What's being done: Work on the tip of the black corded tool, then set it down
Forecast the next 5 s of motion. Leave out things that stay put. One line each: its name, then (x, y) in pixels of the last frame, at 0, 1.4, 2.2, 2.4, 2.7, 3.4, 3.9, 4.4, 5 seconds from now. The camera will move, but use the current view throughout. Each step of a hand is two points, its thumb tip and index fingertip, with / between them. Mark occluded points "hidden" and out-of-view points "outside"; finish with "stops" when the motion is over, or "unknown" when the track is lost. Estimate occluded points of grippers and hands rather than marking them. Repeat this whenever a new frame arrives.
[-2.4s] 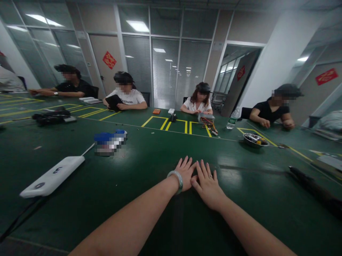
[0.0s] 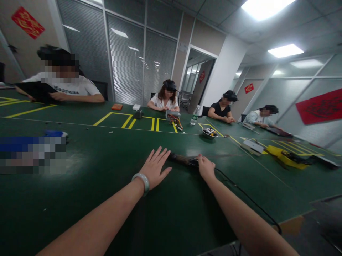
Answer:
black corded electric screwdriver: (183, 160) (141, 166) (136, 167) stops
left hand: (171, 168)/(171, 152) (164, 173)/(164, 163) (162, 168)/(161, 161) (162, 168)/(161, 161) (162, 169)/(165, 156) (161, 168)/(162, 164) (161, 171)/(162, 167) (162, 169)/(164, 168) (162, 168)/(164, 167)
right hand: (200, 155)/(196, 160) (184, 153)/(182, 162) (177, 167)/(182, 165) (182, 169)/(184, 167) (181, 170)/(182, 168) (169, 170)/(169, 170) stops

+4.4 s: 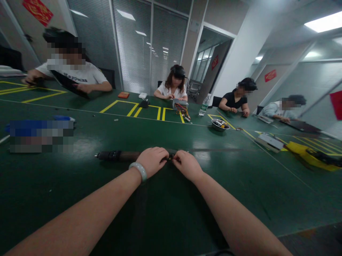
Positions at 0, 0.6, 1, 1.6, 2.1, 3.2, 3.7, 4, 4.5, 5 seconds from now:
black corded electric screwdriver: (132, 156) (131, 156) (130, 156) (130, 158) (126, 158) (234, 160) (239, 161) (243, 162) (257, 167) (257, 167)
left hand: (166, 160)/(168, 159) (166, 159)/(168, 158) (167, 159)/(168, 158) (167, 159)/(168, 158) (165, 159)/(167, 158) (161, 154)/(159, 143) (162, 157)/(158, 147) (162, 157)/(158, 147) (163, 158)/(158, 147) (166, 161)/(165, 149)
right hand: (175, 161)/(176, 161) (175, 160)/(176, 161) (173, 160)/(175, 161) (173, 160)/(173, 159) (171, 158)/(169, 156) (258, 172)/(255, 175) unknown

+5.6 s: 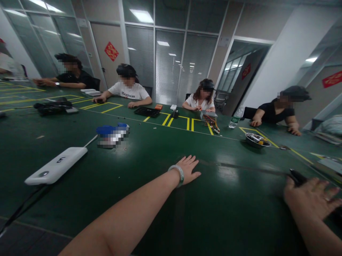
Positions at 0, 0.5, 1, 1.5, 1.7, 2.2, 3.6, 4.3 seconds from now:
black corded electric screwdriver: (321, 195) (321, 195) (269, 176) (172, 159) (171, 158) (170, 159) (185, 160) (183, 160)
left hand: (202, 173)/(200, 161) (202, 173)/(199, 161) (205, 175)/(201, 155) (198, 169)/(199, 149) (197, 167)/(197, 149) (202, 171)/(196, 161) (204, 169)/(203, 166) (204, 169)/(204, 167)

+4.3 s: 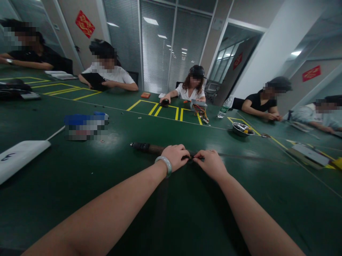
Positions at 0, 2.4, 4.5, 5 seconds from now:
black corded electric screwdriver: (160, 151) hidden hidden (286, 166)
left hand: (189, 159)/(189, 157) (188, 166)/(190, 152) unknown

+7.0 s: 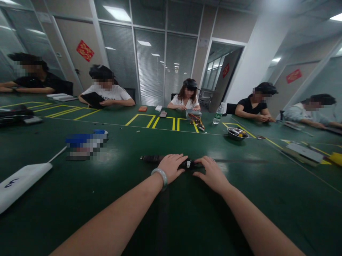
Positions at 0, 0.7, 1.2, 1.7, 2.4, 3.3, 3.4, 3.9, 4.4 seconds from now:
left hand: (185, 170)/(188, 157) (174, 171)/(183, 161) (181, 172)/(184, 162) (186, 174)/(190, 167) (188, 174)/(189, 169) stops
right hand: (194, 173)/(195, 162) (197, 174)/(197, 167) (197, 171)/(197, 170) (199, 171)/(196, 169) (207, 177)/(208, 176) (206, 180)/(205, 180) (205, 177)/(203, 177) (198, 170)/(198, 168) (195, 172)/(196, 171)

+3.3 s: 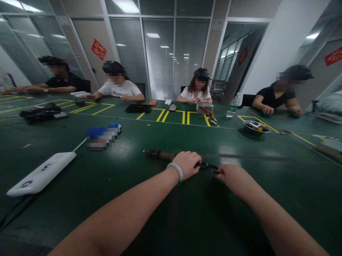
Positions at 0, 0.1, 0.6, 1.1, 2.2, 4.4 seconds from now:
black corded electric screwdriver: (172, 157) (172, 157) (171, 157) (171, 156) (172, 156) (338, 179)
left hand: (200, 167)/(199, 164) (200, 167)/(199, 164) (201, 166)/(200, 163) (200, 166)/(200, 164) (200, 166)/(201, 163) (202, 175)/(203, 160)
right hand: (218, 176)/(217, 176) (217, 172)/(216, 173) (210, 165)/(210, 163) (207, 167)/(208, 166) (206, 166)/(207, 166) (256, 163)/(263, 152)

